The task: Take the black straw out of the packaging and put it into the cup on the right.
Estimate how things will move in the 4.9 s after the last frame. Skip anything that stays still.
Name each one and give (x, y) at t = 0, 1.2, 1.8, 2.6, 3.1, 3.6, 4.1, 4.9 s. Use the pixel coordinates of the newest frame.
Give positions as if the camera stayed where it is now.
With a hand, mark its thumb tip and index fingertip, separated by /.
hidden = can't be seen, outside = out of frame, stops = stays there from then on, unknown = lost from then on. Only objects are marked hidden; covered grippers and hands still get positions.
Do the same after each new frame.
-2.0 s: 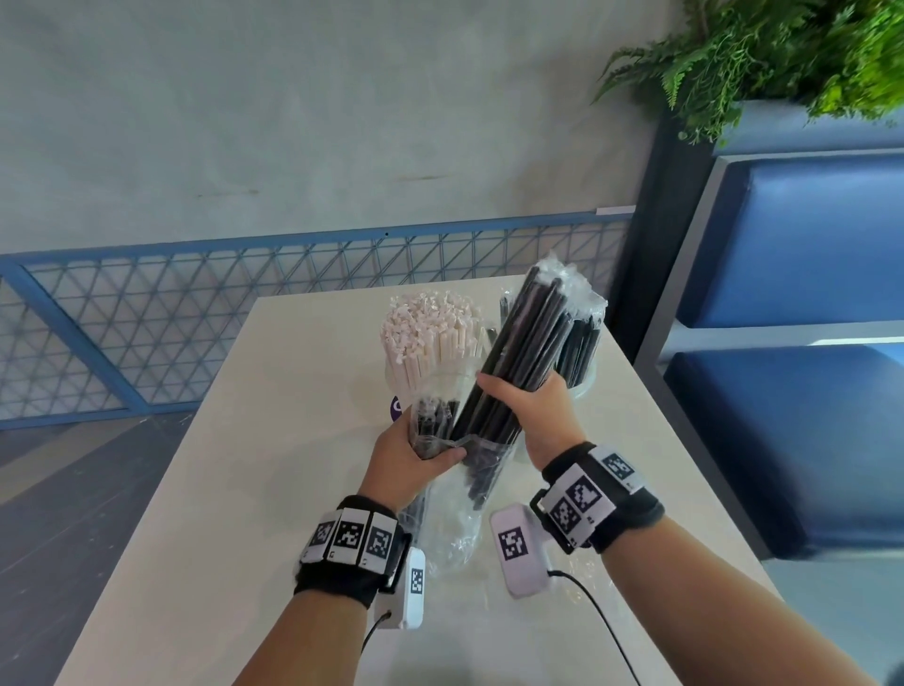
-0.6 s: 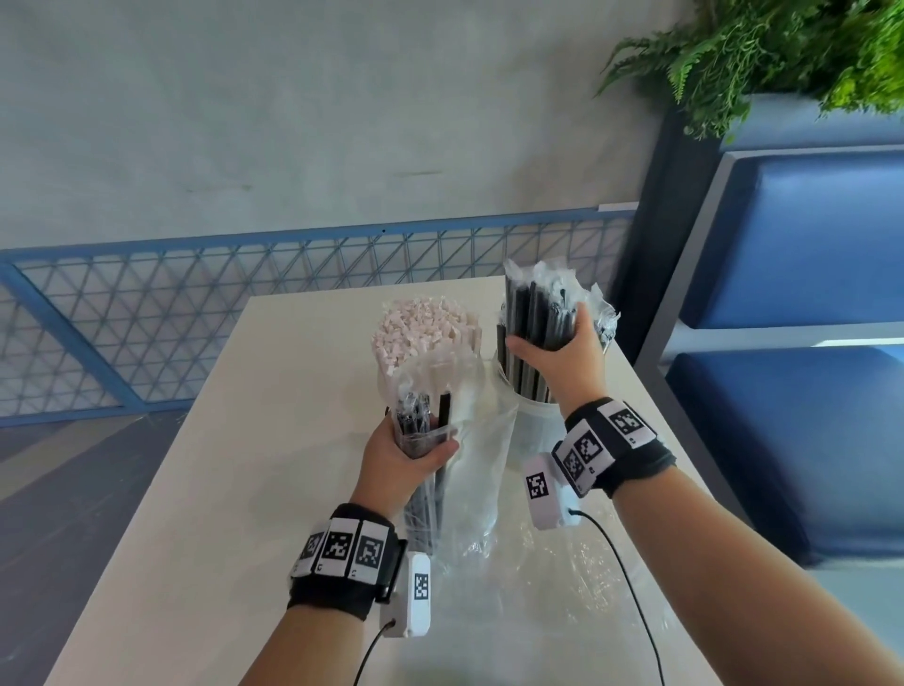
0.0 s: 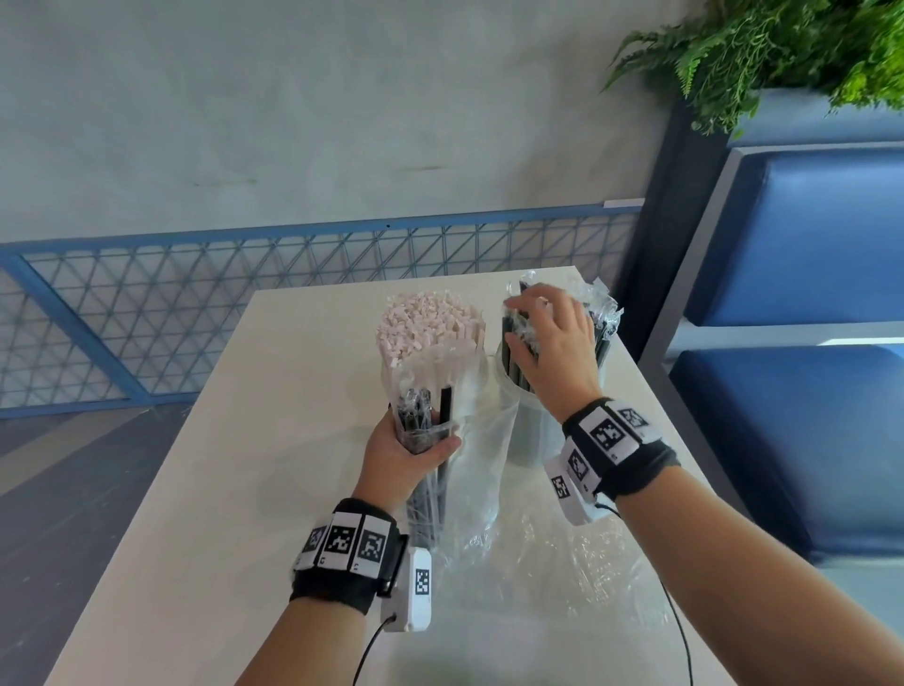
bundle of wrapped black straws: (427, 464) (468, 414) (586, 283) (539, 350) (548, 362) hidden hidden hidden
clear plastic packaging bag: (459, 474) (445, 523) (452, 490) (446, 455) (442, 427) (499, 464) (570, 512) (529, 541)
left hand: (455, 441)/(434, 414) (477, 483)/(458, 438) (467, 455)/(449, 426) (461, 412)/(441, 398) (428, 374)/(400, 355) (446, 404)/(328, 372) (446, 463)/(453, 500) (541, 579)/(510, 509)
right hand: (514, 332)/(510, 314) (457, 381)/(460, 379) (553, 266)/(546, 269) (512, 362)/(528, 349) (552, 406)/(582, 363) (586, 467)/(580, 451) (659, 455)/(682, 443) (551, 592)/(561, 511)

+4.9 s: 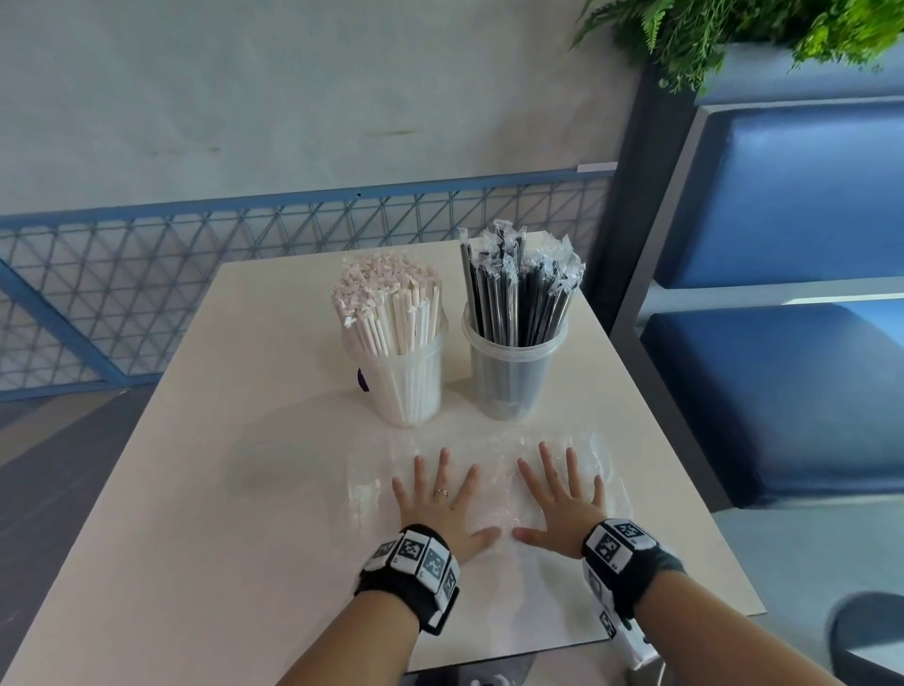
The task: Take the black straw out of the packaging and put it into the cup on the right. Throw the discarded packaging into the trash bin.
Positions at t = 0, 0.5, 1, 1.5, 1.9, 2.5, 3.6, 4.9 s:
clear plastic packaging bag: (487, 488) (490, 488) (513, 470) (513, 470) (513, 470) (513, 470) (513, 470) (637, 347)
left hand: (501, 523)/(474, 462) (479, 545)/(455, 466) (502, 407)/(473, 359) (523, 327)/(469, 257) (538, 333)/(501, 251) (545, 264)/(492, 158) (520, 387)/(509, 376) (570, 378)/(560, 357)
right hand: (510, 535)/(523, 462) (533, 538)/(560, 450) (535, 453)/(571, 388) (499, 308)/(564, 232) (495, 310)/(535, 237) (512, 238)/(542, 177) (580, 384)/(606, 352) (632, 419)/(706, 379)

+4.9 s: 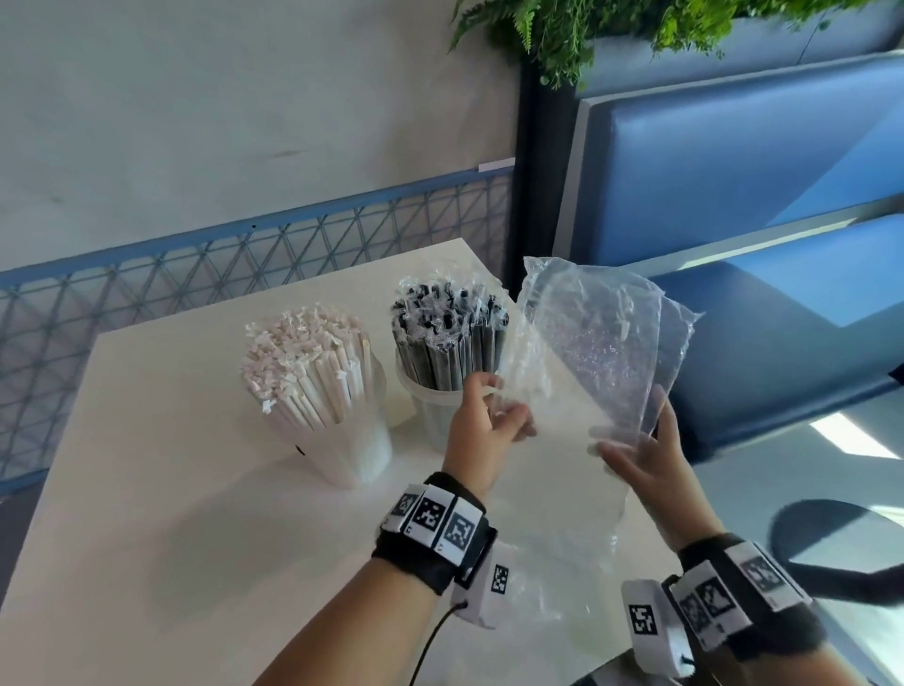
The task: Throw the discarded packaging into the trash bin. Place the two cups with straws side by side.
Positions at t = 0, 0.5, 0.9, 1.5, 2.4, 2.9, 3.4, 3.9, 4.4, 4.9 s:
clear plastic packaging bag: (586, 375) (668, 377) (719, 425) hidden hidden hidden (734, 618) hidden hidden hidden
left hand: (523, 408)/(510, 389) (592, 436)/(605, 394) (655, 454)/(645, 421) unknown
right hand: (594, 443)/(649, 380) (651, 481)/(696, 376) (743, 480)/(739, 439) unknown

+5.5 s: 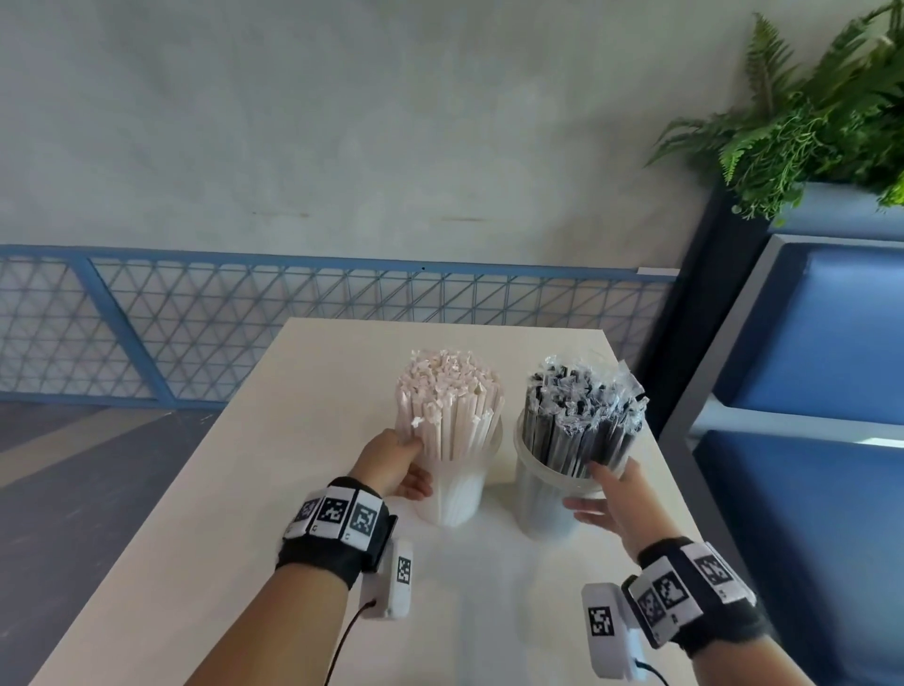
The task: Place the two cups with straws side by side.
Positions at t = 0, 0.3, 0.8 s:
clear cup of black straws: (565, 464) (549, 435) (507, 357)
clear cup of white straws: (449, 446) (446, 436) (414, 352)
left hand: (420, 433)/(422, 450) (416, 415)/(425, 438) (389, 340)/(396, 350)
right hand: (586, 465)/(596, 453) (575, 441)/(572, 425) (522, 361)/(521, 352)

